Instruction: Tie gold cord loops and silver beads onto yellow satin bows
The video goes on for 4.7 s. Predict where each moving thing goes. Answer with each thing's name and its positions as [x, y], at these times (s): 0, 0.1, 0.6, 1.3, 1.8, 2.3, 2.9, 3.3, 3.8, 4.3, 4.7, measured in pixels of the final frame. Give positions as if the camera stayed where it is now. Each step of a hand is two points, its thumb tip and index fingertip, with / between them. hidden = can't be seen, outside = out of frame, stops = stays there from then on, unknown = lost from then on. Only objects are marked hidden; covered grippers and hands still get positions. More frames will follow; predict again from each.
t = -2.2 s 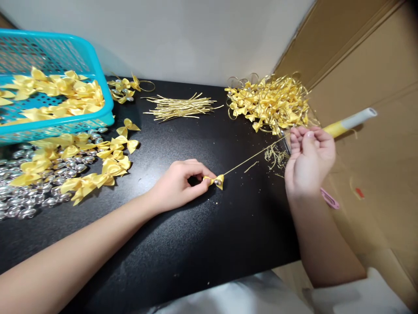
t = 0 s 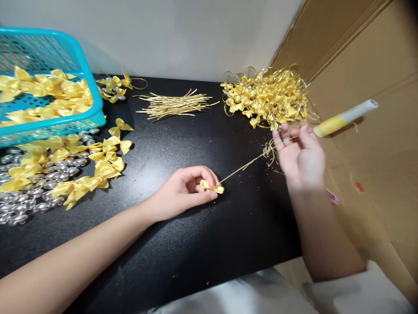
yellow satin bow with silver bead: [212, 188] [211, 187] [215, 186] [207, 192] [215, 197] [219, 213] [221, 213] [220, 213] [214, 215] stops
gold cord piece for loop: hidden hidden hidden hidden hidden hidden hidden hidden [204, 132] [212, 170] [216, 161]
thin gold thread: [244, 167] [250, 168] [250, 172] [246, 174] [245, 169] [229, 162] [211, 170] [209, 170] [209, 163] stops
left hand: [218, 196]/[211, 192] [219, 198]/[215, 188] [220, 200]/[220, 181] [219, 202]/[208, 196] [211, 192]/[216, 193] [212, 218]/[217, 209] [215, 221]/[220, 209] [214, 228]/[224, 215] [195, 187]/[195, 172] [197, 173]/[193, 170] [200, 172]/[198, 175]
right hand: [301, 123]/[303, 126] [300, 121]/[304, 125] [303, 118]/[306, 126] [302, 120]/[307, 130] [295, 125]/[300, 127] [243, 116]/[241, 119] [209, 123]/[203, 122] [189, 119]/[191, 119] [228, 127]/[233, 125] [236, 169]/[243, 174] [229, 171]/[234, 177]

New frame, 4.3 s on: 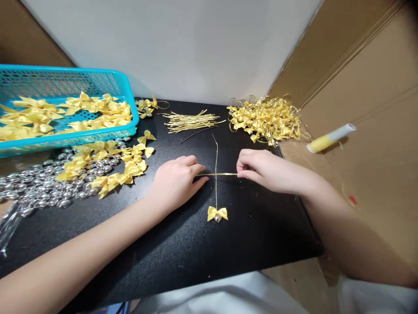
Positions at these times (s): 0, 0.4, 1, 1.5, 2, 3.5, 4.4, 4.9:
gold cord piece for loop: [217, 174] [222, 166] [217, 183] [216, 199] [217, 198] [219, 197] stops
left hand: [205, 176]/[202, 174] [209, 175]/[206, 178] [214, 182]/[206, 184] [216, 190]/[210, 193] [216, 192]/[211, 195] [214, 190]/[214, 195] stops
right hand: [238, 173]/[244, 178] [233, 175]/[236, 180] [221, 179]/[227, 181] [221, 186]/[226, 187] [221, 184]/[226, 187] [219, 187]/[216, 192] [221, 188]/[217, 188] [223, 187]/[217, 192]

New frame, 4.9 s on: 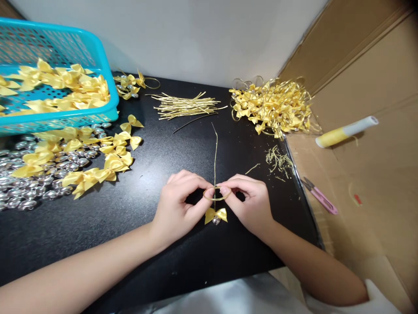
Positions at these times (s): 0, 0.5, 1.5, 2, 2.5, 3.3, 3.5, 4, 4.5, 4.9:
yellow satin bow with silver bead: [216, 215] [216, 215] [214, 179] [216, 185] [213, 180] [208, 186] [207, 183] [207, 190] [209, 197] [211, 192]
gold cord piece for loop: [218, 196] [220, 202] [224, 199] [220, 196] [241, 175] [232, 229] [220, 226] [244, 199] [245, 190] [244, 185]
thin gold thread: [215, 161] [215, 161] [215, 150] [215, 151] [215, 149] [211, 163] [211, 161] [223, 187] [224, 189] [227, 191]
left hand: [212, 191]/[213, 195] [212, 196]/[211, 195] [216, 185]/[211, 186] [223, 196]/[216, 192] [215, 184]/[209, 188] [212, 178]/[209, 189] [210, 174]/[208, 184] [210, 179]/[203, 190] [211, 189]/[212, 188] [216, 205]/[221, 194]
right hand: [223, 187]/[216, 192] [224, 190]/[223, 197] [227, 187]/[224, 192] [225, 186]/[222, 193] [237, 173]/[236, 179] [218, 224]/[220, 226] [211, 220]/[213, 225] [229, 197]/[232, 202] [233, 187]/[238, 191] [233, 182]/[239, 187]

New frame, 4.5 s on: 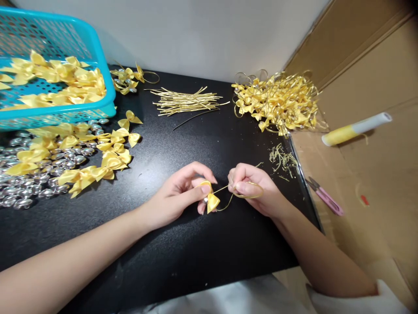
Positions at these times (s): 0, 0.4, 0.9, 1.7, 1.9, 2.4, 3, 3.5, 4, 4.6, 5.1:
yellow satin bow with silver bead: [210, 198] [212, 193] [215, 193] [214, 181] [214, 184] [218, 186] [221, 200] [221, 201] [220, 198] [223, 209] [220, 206]
gold cord piece for loop: [248, 190] [247, 185] [243, 174] [246, 168] [249, 171] [253, 170] [249, 174] [251, 176] [254, 176] [256, 178] [250, 170]
thin gold thread: [225, 188] [229, 190] [231, 194] [230, 199] [231, 201] [234, 204] [231, 195] [233, 195] [234, 193] stops
left hand: [212, 189]/[213, 188] [217, 205]/[223, 195] [221, 203]/[225, 193] [218, 191]/[217, 170] [220, 195]/[219, 174] [219, 194]/[217, 186] [210, 206]/[224, 210] [210, 210]/[221, 211] [211, 204]/[219, 203] [218, 209]/[226, 212] [224, 212]/[229, 211]
right hand: [235, 187]/[241, 191] [235, 181]/[241, 187] [232, 174]/[240, 177] [234, 169]/[242, 173] [236, 172]/[244, 176] [238, 170]/[247, 177] [234, 174]/[244, 180] [234, 175]/[248, 181] [237, 174]/[250, 181] [239, 179]/[246, 184] [234, 171]/[245, 179]

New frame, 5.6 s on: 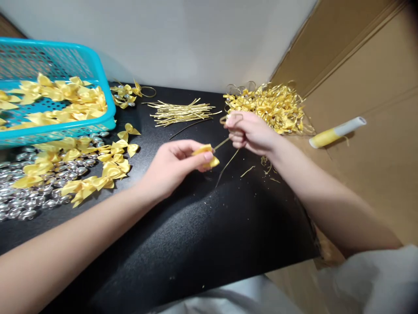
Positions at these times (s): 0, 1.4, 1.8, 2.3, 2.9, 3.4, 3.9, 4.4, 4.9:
yellow satin bow with silver bead: [207, 156] [207, 178] [210, 179] [209, 180] [211, 183] [212, 190] [210, 183] [208, 181] [191, 156]
gold cord piece for loop: [231, 120] [220, 194] [217, 191] [214, 191] [212, 189] hidden hidden hidden hidden
thin gold thread: [229, 159] [212, 148] [213, 146] [214, 146] [213, 146] [212, 147] [218, 165] [238, 186] [217, 197]
left hand: [215, 158]/[211, 159] [211, 175]/[212, 180] [210, 178]/[214, 181] [215, 185]/[214, 180] [216, 185]/[213, 183] [218, 194]/[218, 193] [214, 185]/[213, 188] [213, 181]/[212, 183] [194, 155]/[192, 159]
right hand: [225, 126]/[233, 125] [220, 178]/[220, 185] [216, 182]/[216, 189] [217, 181]/[217, 189] [208, 196]/[208, 195] [217, 182]/[205, 181] [223, 179]/[224, 189] [256, 188]/[259, 208] [238, 234]/[245, 247]

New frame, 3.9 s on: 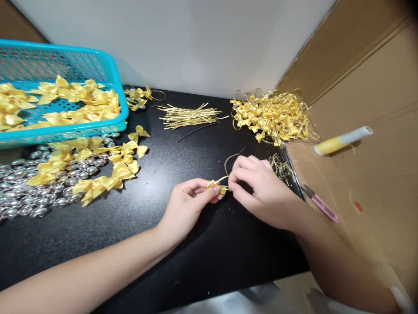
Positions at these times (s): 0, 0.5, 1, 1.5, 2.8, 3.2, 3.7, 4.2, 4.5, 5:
yellow satin bow with silver bead: [217, 187] [215, 184] [199, 159] [186, 136] [186, 166] [212, 192] [202, 168] [204, 172] stops
gold cord piece for loop: hidden hidden hidden hidden [149, 176] [195, 202] hidden hidden hidden hidden
thin gold thread: [226, 168] [247, 190] [225, 201] [217, 174] [215, 154] [220, 150] [209, 192] stops
left hand: [222, 189]/[221, 191] [221, 184]/[220, 187] [203, 158]/[200, 162] [188, 136]/[185, 137] [190, 170]/[182, 168] [216, 193]/[214, 194] [204, 171]/[193, 163] [207, 175]/[192, 169] [209, 175]/[195, 170] [211, 174]/[196, 171]
right hand: [230, 183]/[231, 193] [269, 194]/[271, 213] [247, 239]/[254, 253] [238, 205]/[240, 216] [225, 142]/[232, 141] [226, 98]/[227, 98] [213, 180]/[217, 179] [210, 185]/[208, 189] stops

